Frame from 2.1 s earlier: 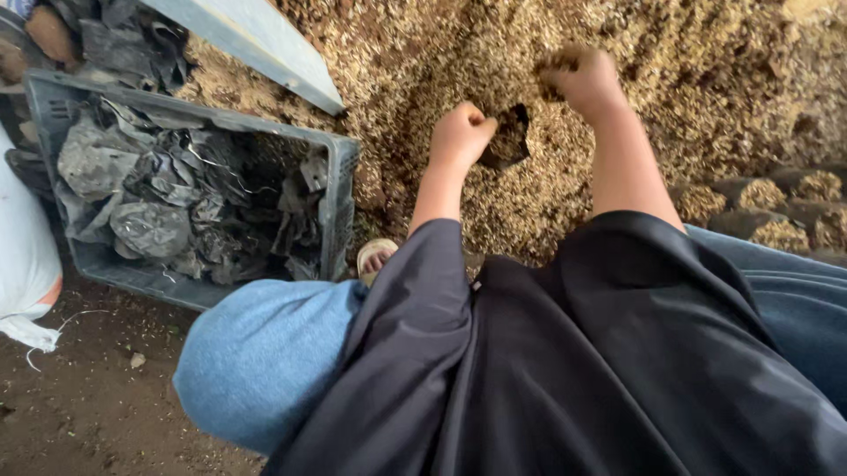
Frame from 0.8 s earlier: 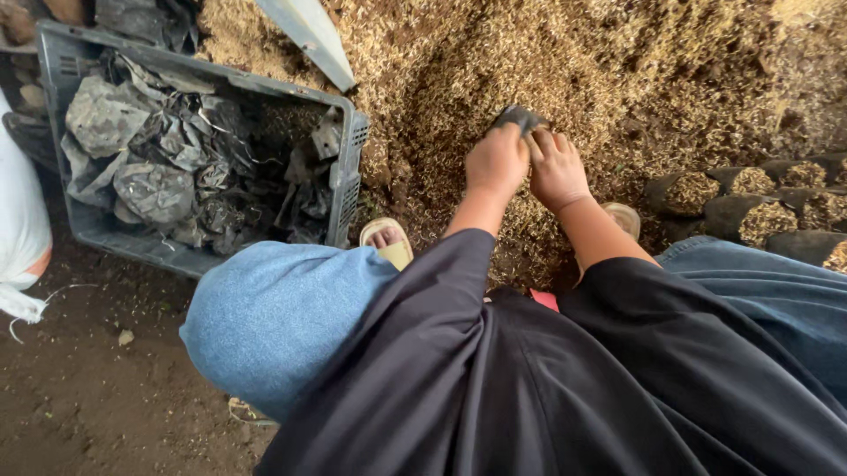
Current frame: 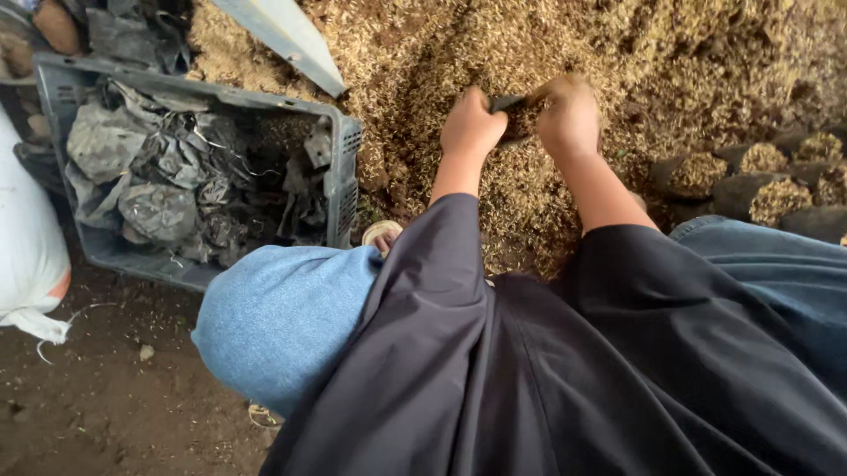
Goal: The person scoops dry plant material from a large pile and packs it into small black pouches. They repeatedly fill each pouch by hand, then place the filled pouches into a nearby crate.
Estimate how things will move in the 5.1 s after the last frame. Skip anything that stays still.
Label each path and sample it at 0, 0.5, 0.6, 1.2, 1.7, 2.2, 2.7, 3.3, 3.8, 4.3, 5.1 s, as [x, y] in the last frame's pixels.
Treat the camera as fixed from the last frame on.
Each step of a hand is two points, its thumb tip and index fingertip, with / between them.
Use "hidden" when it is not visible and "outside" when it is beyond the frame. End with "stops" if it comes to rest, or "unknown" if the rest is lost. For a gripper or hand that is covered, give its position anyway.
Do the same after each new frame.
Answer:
left hand: [497, 117]/[489, 114] [502, 130]/[491, 135] [501, 120]/[489, 128] [509, 117]/[508, 116] [493, 108]/[491, 111] [487, 129]/[492, 121] [502, 123]/[490, 104] [494, 138]/[490, 138] [484, 98]/[481, 102] [511, 104]/[503, 102] [497, 124]/[488, 135]
right hand: [543, 106]/[535, 97] [539, 109]/[532, 84] [537, 106]/[532, 84] [522, 153]/[517, 118] [516, 136]/[502, 120] [554, 111]/[543, 94] [531, 126]/[537, 107] [536, 118]/[533, 102] [552, 102]/[532, 91] [529, 84]/[540, 65] [537, 124]/[508, 106]

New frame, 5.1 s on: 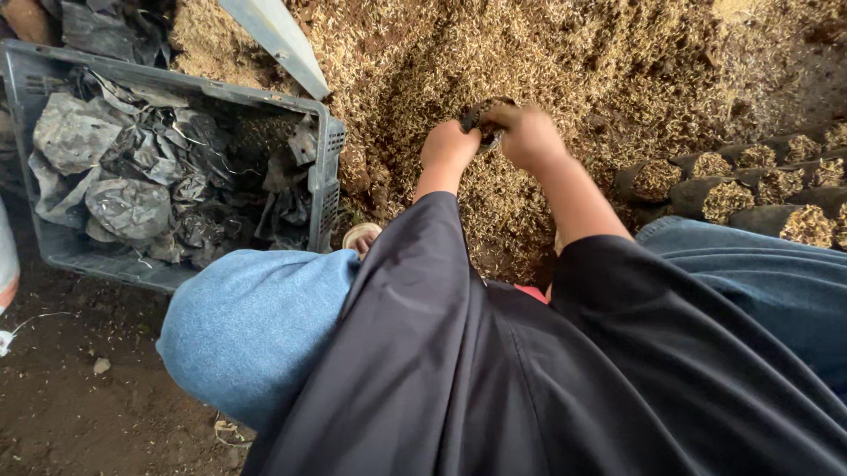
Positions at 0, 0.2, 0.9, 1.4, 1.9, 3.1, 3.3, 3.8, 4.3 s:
right hand: [513, 133]/[486, 116] [486, 137]/[483, 125] [498, 118]/[515, 110] [518, 121]/[522, 109] [520, 115]/[521, 98] [478, 79]/[478, 50] [488, 74]/[491, 56] [510, 117]/[490, 101] [507, 150]/[488, 132]

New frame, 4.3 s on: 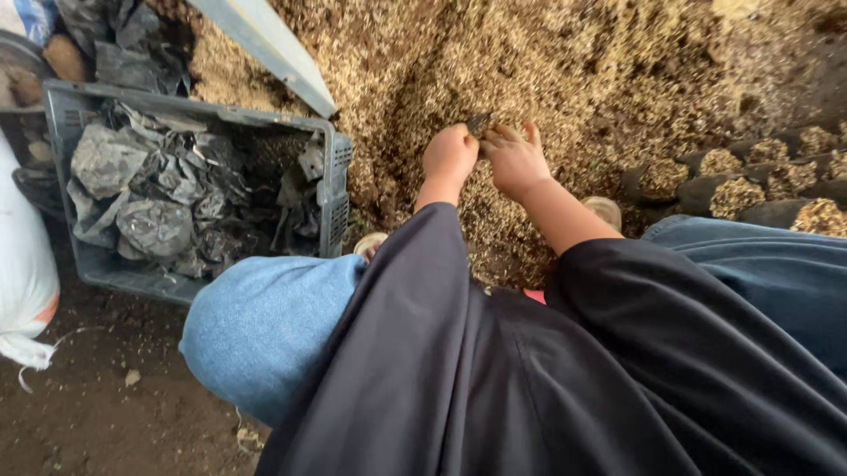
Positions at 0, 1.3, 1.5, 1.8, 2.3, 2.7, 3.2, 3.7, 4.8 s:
left hand: [470, 134]/[466, 140] [471, 136]/[458, 152] [473, 139]/[460, 151] [472, 134]/[456, 131] [475, 136]/[459, 139] [470, 141]/[466, 155] [466, 142]/[462, 157] [467, 141]/[462, 156] [479, 117]/[471, 109]
right hand: [505, 156]/[485, 139] [503, 111]/[499, 91] [508, 94]/[510, 84] [500, 109]/[491, 104] [498, 117]/[484, 111] [495, 136]/[475, 130] [518, 128]/[507, 119] [513, 116]/[496, 106] [493, 126]/[515, 113]

